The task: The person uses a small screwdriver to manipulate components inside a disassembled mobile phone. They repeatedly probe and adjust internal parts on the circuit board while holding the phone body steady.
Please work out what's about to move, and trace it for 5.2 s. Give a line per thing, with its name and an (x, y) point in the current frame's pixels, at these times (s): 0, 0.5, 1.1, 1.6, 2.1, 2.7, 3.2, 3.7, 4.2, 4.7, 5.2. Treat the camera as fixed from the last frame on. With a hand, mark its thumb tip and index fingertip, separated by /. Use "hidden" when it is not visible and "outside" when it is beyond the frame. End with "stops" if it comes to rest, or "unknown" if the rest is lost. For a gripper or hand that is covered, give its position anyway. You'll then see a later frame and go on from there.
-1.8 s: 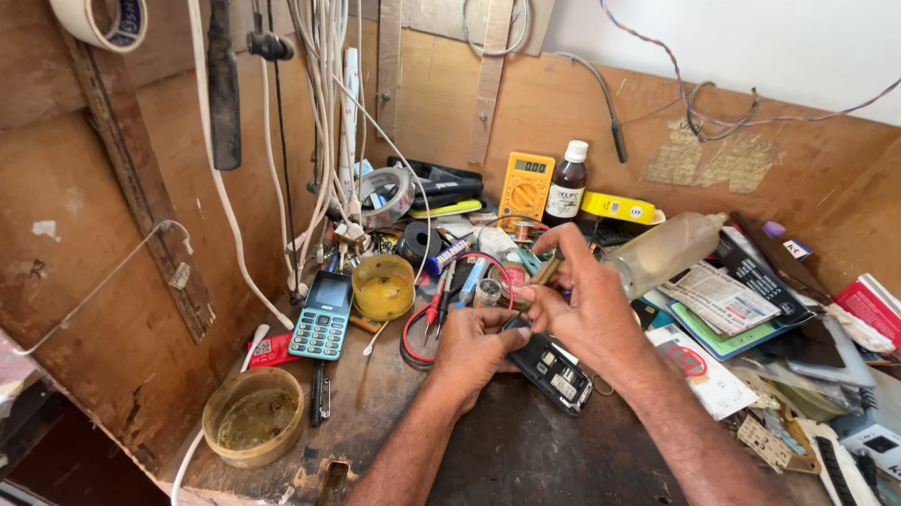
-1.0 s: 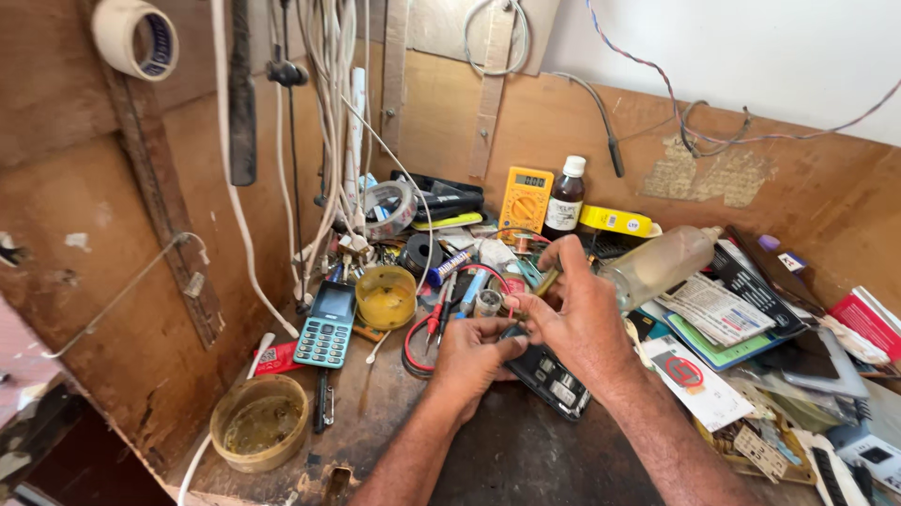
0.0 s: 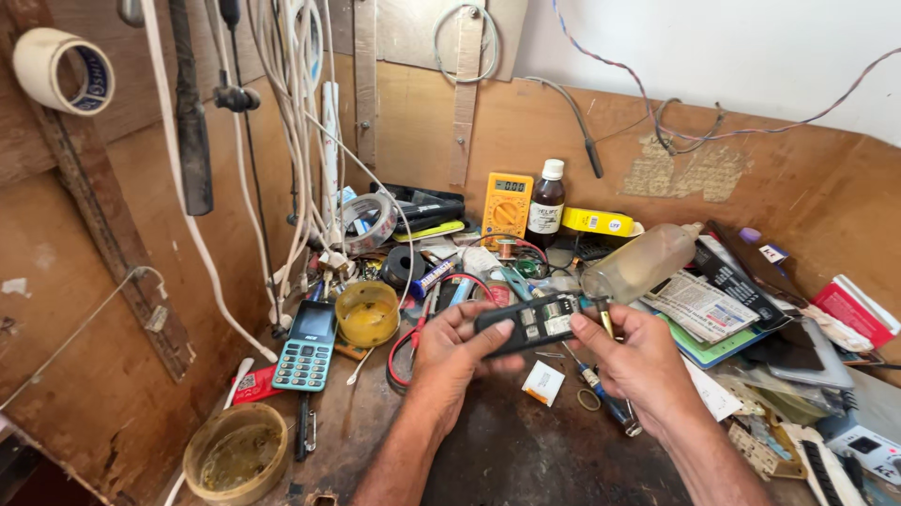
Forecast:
black mobile phone with back cover off: (528, 325) (503, 346) (505, 347) (504, 359) (507, 363) (506, 362) (502, 358) stops
small yellow-green screwdriver with black cap: (607, 323) (594, 341) (577, 344) (568, 304) (551, 310) (554, 310) (575, 283) (569, 289) (561, 288) (561, 293) (558, 296)
left hand: (503, 323)/(498, 307) (493, 316)/(509, 302) (512, 323)/(512, 297) (517, 346)/(524, 314) (517, 350)/(528, 315) (516, 352)/(529, 313) (513, 347)/(520, 313) stops
right hand: (576, 323)/(573, 329) (571, 355)/(583, 350) (563, 359)/(581, 353) (549, 304)/(552, 309) (529, 313)/(537, 318) (528, 317)/(534, 316) (551, 288)/(540, 281) (564, 288)/(571, 269) (545, 299)/(601, 240) (551, 298)/(591, 251) (549, 301)/(583, 255)

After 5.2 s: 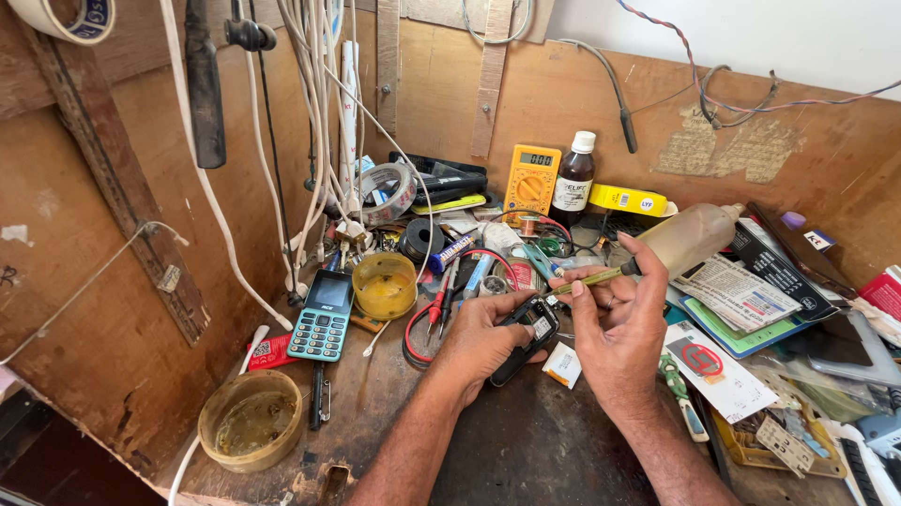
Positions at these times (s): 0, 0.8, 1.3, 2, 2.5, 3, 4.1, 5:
small yellow-green screwdriver with black cap: (588, 281) (582, 284) (570, 278) (565, 279) (565, 282) (564, 282) (569, 280) (665, 284)
right hand: (578, 286)/(619, 238) (563, 283)/(602, 262) (556, 280)/(577, 261) (549, 275)/(582, 264) (559, 287)/(572, 269) (558, 279)/(583, 277) (561, 282)/(581, 274) (666, 259)/(671, 275)

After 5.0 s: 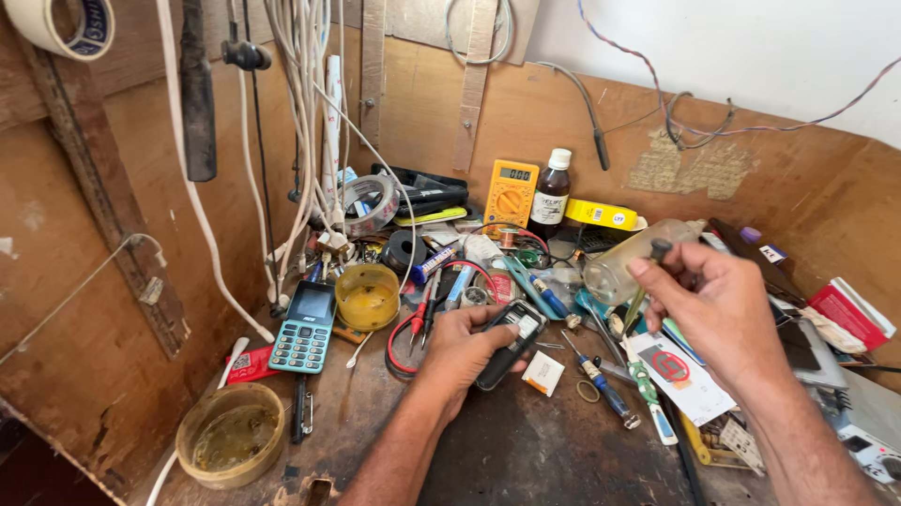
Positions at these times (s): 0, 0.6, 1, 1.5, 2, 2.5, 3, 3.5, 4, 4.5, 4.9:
black mobile phone with back cover off: (508, 344) (517, 363) (511, 370) (515, 375) (522, 375) (527, 318) (522, 332) (502, 337) (497, 333) (503, 335) (507, 336)
small yellow-green screwdriver with black cap: (639, 297) (630, 353) (620, 359) (624, 348) (597, 334) (597, 327) (597, 311) (524, 302) (520, 307) (530, 306) (531, 309)
left hand: (515, 328)/(516, 314) (513, 341)/(503, 297) (513, 338)/(510, 314) (510, 336)/(508, 318) (513, 340)/(508, 324) (499, 315)/(493, 291) (504, 326)/(505, 312) (509, 330)/(514, 315) stops
right hand: (639, 274)/(644, 289) (591, 361)/(609, 365) (589, 377)/(618, 378) (600, 359)/(620, 346) (573, 350)/(596, 346) (587, 339)/(601, 333) (578, 310)/(578, 316) (506, 303)/(516, 311) (501, 309)/(509, 313) (505, 311)/(502, 312) (507, 315)/(502, 314)

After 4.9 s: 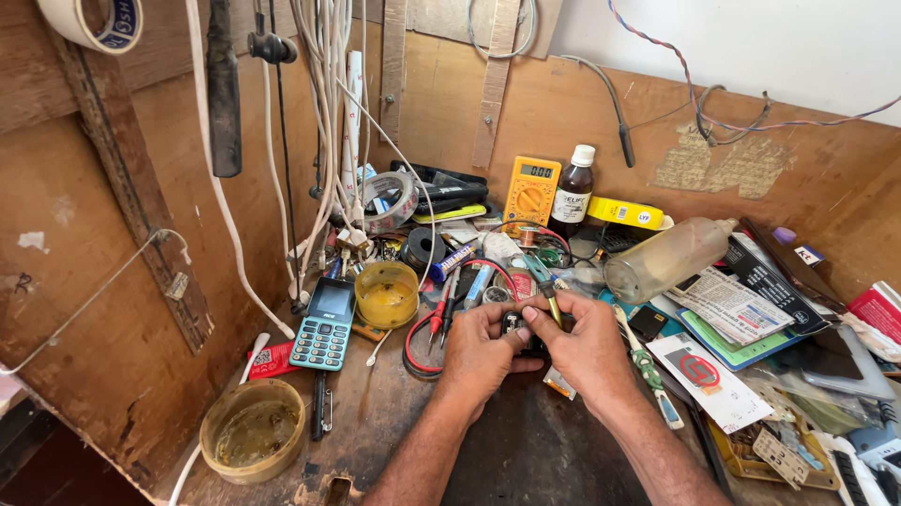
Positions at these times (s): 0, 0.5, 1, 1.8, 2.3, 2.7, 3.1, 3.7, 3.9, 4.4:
small yellow-green screwdriver with black cap: (553, 308) (585, 290) (582, 300) (561, 311) (560, 311) (557, 312) (552, 312) (549, 294) stops
right hand: (529, 313)/(523, 312) (562, 279)/(551, 273) (578, 297)/(597, 269) (560, 314)/(583, 280) (556, 315)/(579, 282) (553, 314)/(574, 283) (546, 315)/(565, 286) (534, 295)/(553, 277) (533, 293)/(555, 278) (526, 296)/(541, 273)

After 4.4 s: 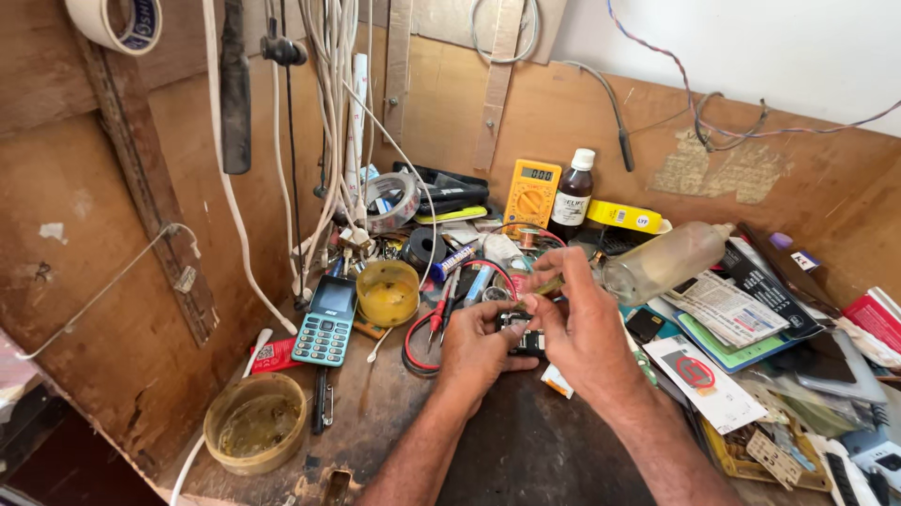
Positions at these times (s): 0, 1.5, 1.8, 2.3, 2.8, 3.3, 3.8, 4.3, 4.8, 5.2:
black mobile phone with back cover off: (527, 336) (525, 338) (529, 337) (530, 337) (523, 337) (523, 337) (548, 335) (526, 299) (503, 292) (502, 295)
small yellow-green screwdriver with black cap: (542, 290) (549, 297) (554, 297) (562, 307) (549, 310) (549, 301) (653, 308) (680, 307) (597, 333) (610, 325)
left hand: (520, 324)/(523, 308) (523, 325)/(528, 308) (524, 325)/(529, 309) (523, 328)/(528, 309) (526, 325)/(530, 308) (526, 325)/(530, 309) (523, 327)/(529, 312) (507, 298)/(504, 287) (483, 294)/(478, 284) (485, 294)/(480, 284)
right hand: (525, 294)/(540, 272) (527, 300)/(548, 283) (544, 298)/(561, 272) (553, 306)/(572, 277) (530, 307)/(552, 295) (533, 304)/(548, 280) (645, 299)/(694, 272) (665, 299)/(675, 287) (594, 339)/(591, 332) (596, 329)/(602, 325)

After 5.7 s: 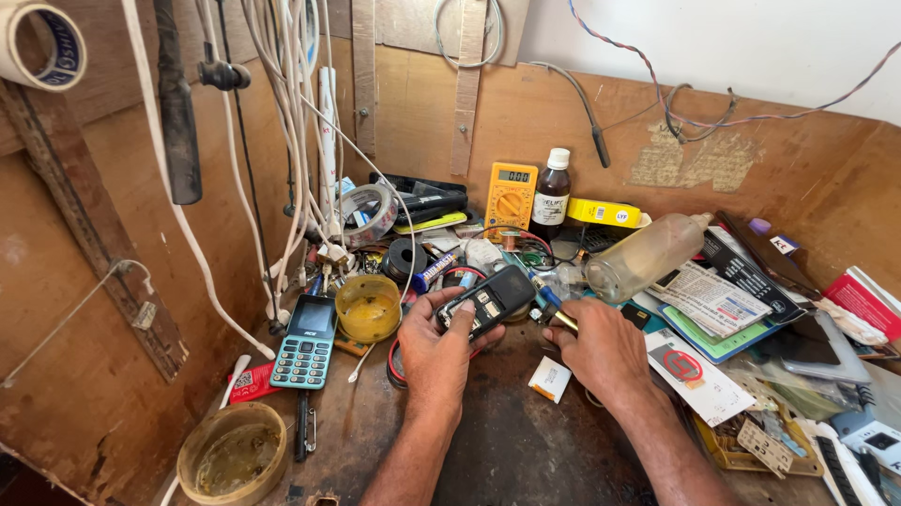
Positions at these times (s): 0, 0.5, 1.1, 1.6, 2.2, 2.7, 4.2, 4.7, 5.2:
black mobile phone with back cover off: (486, 302) (480, 302) (475, 303) (476, 300) (495, 309) (513, 328) (512, 333) stops
small yellow-green screwdriver with black cap: (566, 319) (550, 333) (573, 313) (568, 325) (552, 325) (578, 300) (607, 291) (575, 305) (555, 312)
left hand: (467, 305)/(463, 293) (461, 301)/(457, 291) (457, 301)/(453, 290) (458, 301)/(454, 290) (481, 308)/(480, 294) (500, 325)/(506, 309) stops
right hand: (549, 334)/(564, 316) (541, 339)/(547, 334) (563, 321)/(554, 314) (563, 331)/(564, 322) (541, 332)/(550, 320) (553, 298)/(562, 298) (586, 287)/(572, 274) (567, 307)/(599, 266) (557, 313)/(575, 279)

